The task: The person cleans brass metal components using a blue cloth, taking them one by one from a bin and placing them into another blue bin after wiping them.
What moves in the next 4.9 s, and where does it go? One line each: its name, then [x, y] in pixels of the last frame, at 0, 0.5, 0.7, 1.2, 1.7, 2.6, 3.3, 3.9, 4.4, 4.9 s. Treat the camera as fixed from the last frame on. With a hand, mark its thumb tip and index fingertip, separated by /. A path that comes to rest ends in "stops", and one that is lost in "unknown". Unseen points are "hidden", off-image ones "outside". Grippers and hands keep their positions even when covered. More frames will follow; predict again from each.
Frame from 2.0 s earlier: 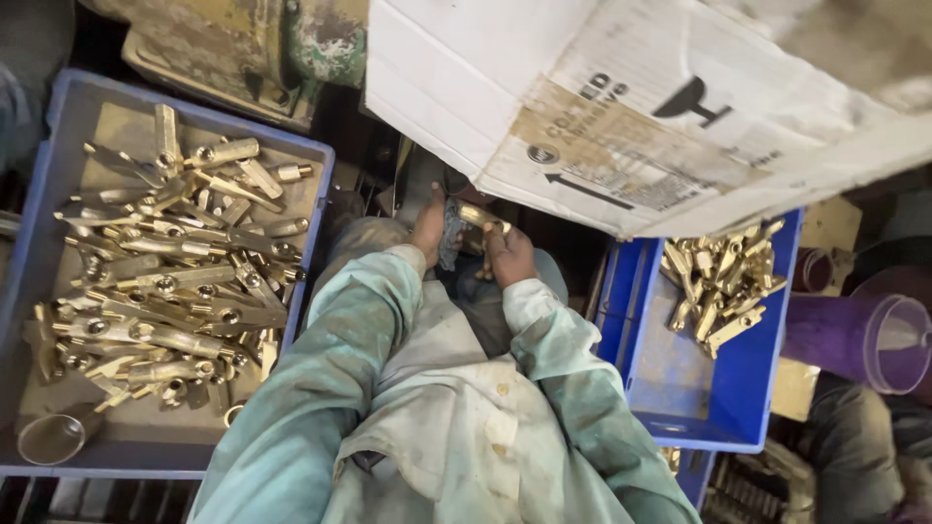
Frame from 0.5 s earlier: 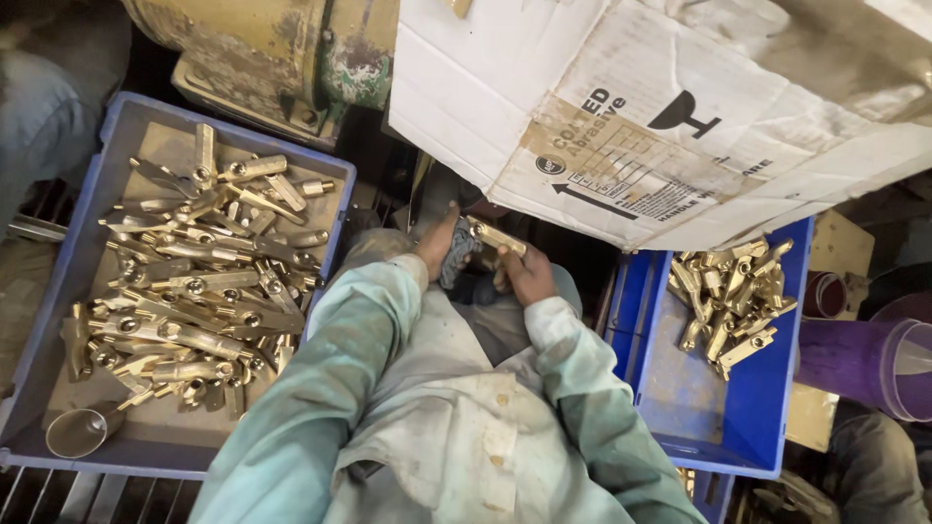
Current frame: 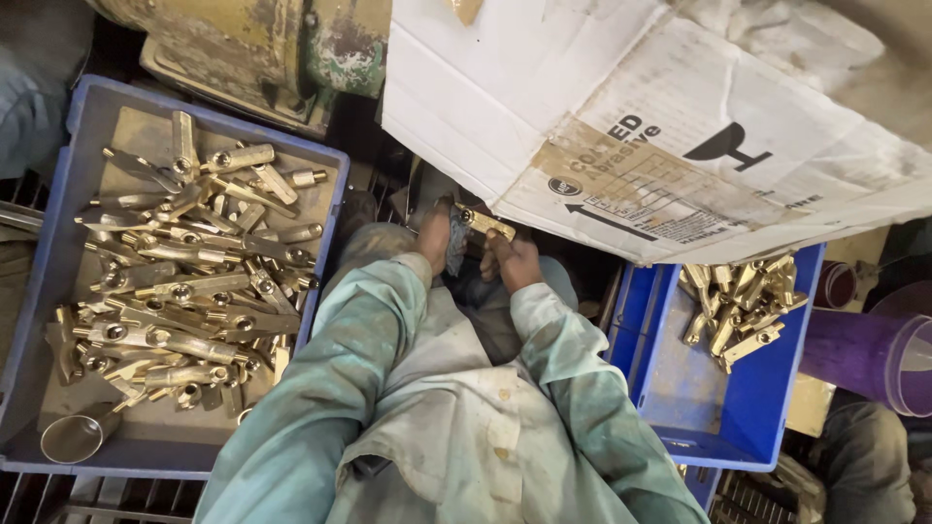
blue cloth: [456, 243] [443, 242] [442, 242] [449, 242] [460, 246] [482, 314] [221, 239] [225, 281] [390, 252] [507, 299]
brass handle piece: [485, 224] [472, 220] [469, 219] [479, 223] [490, 229] [520, 283] [342, 234] [186, 192] stops
brass handle piece: hidden hidden hidden hidden hidden hidden hidden [711, 302] [698, 339] [574, 320]
left hand: [445, 195]/[462, 211] [431, 193]/[445, 208] [429, 197]/[443, 213] [436, 198]/[451, 212] [447, 199]/[465, 214] [491, 307]/[501, 278] [259, 242]/[253, 233] [211, 266]/[208, 260] [397, 275]/[400, 241] [508, 286]/[521, 272]
right hand: [492, 233]/[487, 248] [476, 225]/[476, 241] [473, 224]/[474, 240] [480, 228]/[481, 243] [492, 236]/[488, 251] [568, 326]/[566, 301] [608, 308]/[603, 302] [691, 309]/[717, 298] [705, 341]/[688, 339] [578, 352]/[582, 330]

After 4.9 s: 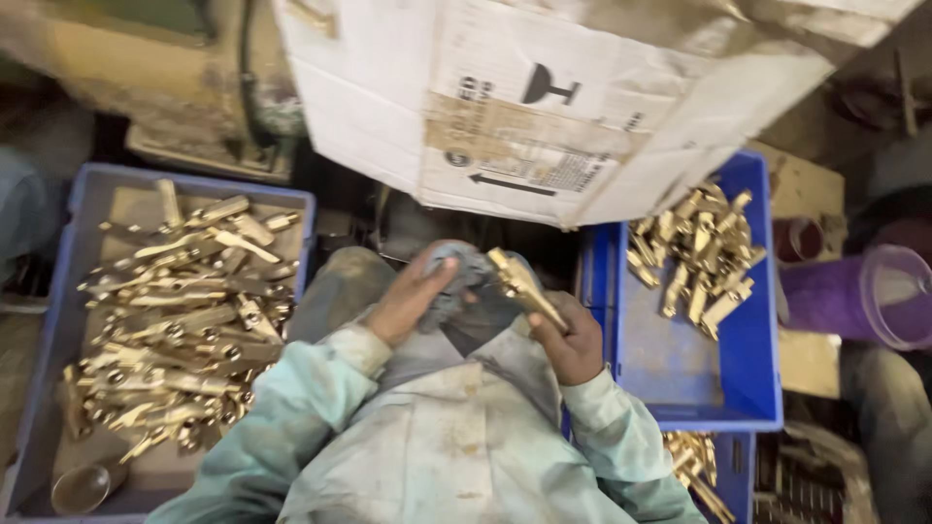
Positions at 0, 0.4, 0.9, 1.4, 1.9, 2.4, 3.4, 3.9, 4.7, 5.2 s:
blue cloth: [456, 277] [425, 273] [428, 259] [423, 254] [414, 255] [421, 255] [428, 262] [426, 258] [430, 250] [415, 248]
brass handle piece: [524, 288] [471, 272] [458, 237] [447, 229] [435, 227] [440, 227] [461, 244] [461, 259] [452, 227] [438, 223]
left hand: [452, 262]/[467, 252] [428, 234]/[447, 244] [414, 212]/[436, 235] [412, 212]/[426, 227] [400, 217]/[413, 227] [406, 214]/[419, 224] [415, 214]/[438, 228] [422, 220]/[440, 229] [413, 209]/[433, 225] [401, 208]/[415, 221]
right hand: [531, 316]/[534, 297] [480, 296]/[481, 291] [463, 244]/[467, 259] [455, 236]/[456, 250] [442, 232]/[444, 245] [446, 230]/[450, 244] [468, 258]/[473, 257] [495, 274]/[477, 291] [455, 235]/[456, 250] [444, 230]/[443, 243]

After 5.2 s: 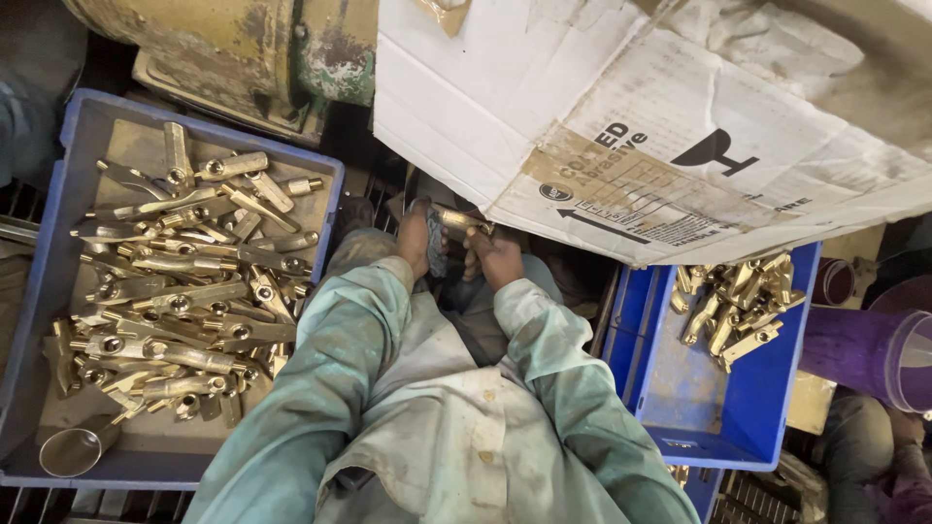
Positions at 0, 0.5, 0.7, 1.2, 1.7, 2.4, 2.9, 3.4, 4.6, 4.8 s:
blue cloth: [435, 243] [431, 242] [431, 243] [449, 246] [454, 252] [464, 287] [395, 273] [177, 299] [416, 271] [470, 289]
brass handle piece: [465, 221] [458, 219] [457, 219] [476, 227] [483, 232] [527, 289] [451, 290] hidden hidden hidden
brass handle piece: hidden hidden hidden hidden hidden hidden hidden hidden [717, 348] [674, 335]
left hand: [425, 198]/[438, 214] [418, 199]/[433, 217] [417, 199]/[433, 217] [440, 201]/[452, 218] [442, 201]/[460, 216] [457, 271]/[475, 257] [388, 274]/[404, 259] [187, 249]/[174, 244] [425, 283]/[422, 254] [473, 286]/[477, 273]
right hand: [472, 232]/[469, 246] [467, 231]/[465, 240] [466, 229]/[465, 237] [484, 234]/[481, 244] [489, 239]/[484, 255] [549, 310]/[542, 293] [515, 323]/[511, 291] [678, 334]/[673, 332] [712, 364]/[704, 349] [651, 349]/[646, 342]

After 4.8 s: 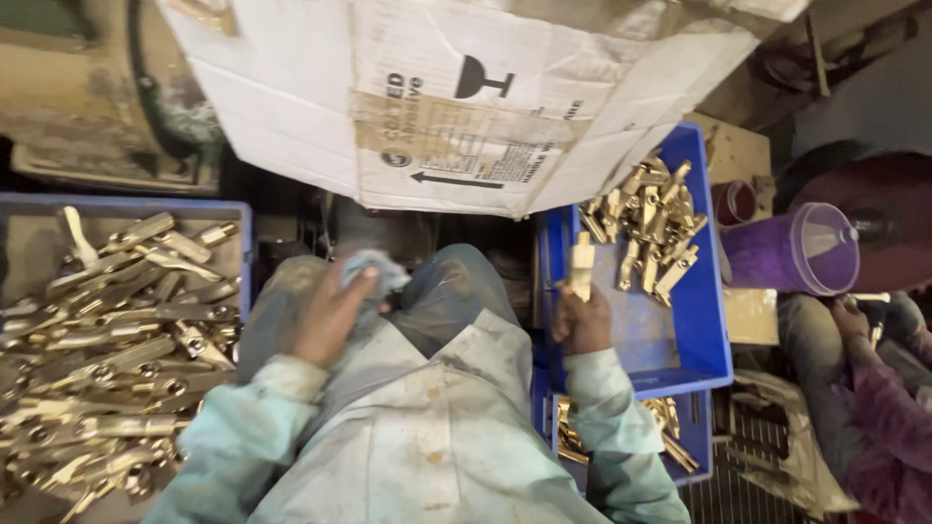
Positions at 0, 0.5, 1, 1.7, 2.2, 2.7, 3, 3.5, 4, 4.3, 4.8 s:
blue cloth: [373, 278] [365, 272] [366, 262] [358, 255] [354, 257] [367, 256] [372, 257] [366, 262] [363, 266] [366, 265] [370, 257]
brass handle piece: [581, 269] [419, 276] [397, 239] [377, 227] [370, 227] [386, 230] [393, 231] [399, 241] [405, 257] [398, 241] [392, 229]
left hand: [370, 272]/[379, 262] [367, 248]/[386, 246] [346, 212]/[375, 239] [337, 218]/[353, 227] [331, 222]/[347, 231] [347, 217]/[363, 229] [349, 217]/[372, 228] [348, 216]/[367, 228] [353, 229]/[371, 231] [351, 218]/[374, 236] [349, 215]/[370, 227]
right hand: [564, 287]/[560, 284] [426, 300]/[434, 295] [405, 248]/[410, 262] [386, 234]/[389, 249] [378, 232]/[383, 244] [394, 235]/[396, 251] [400, 238]/[401, 255] [422, 261]/[428, 244] [423, 280]/[424, 288] [405, 253]/[398, 256] [399, 235]/[400, 253]

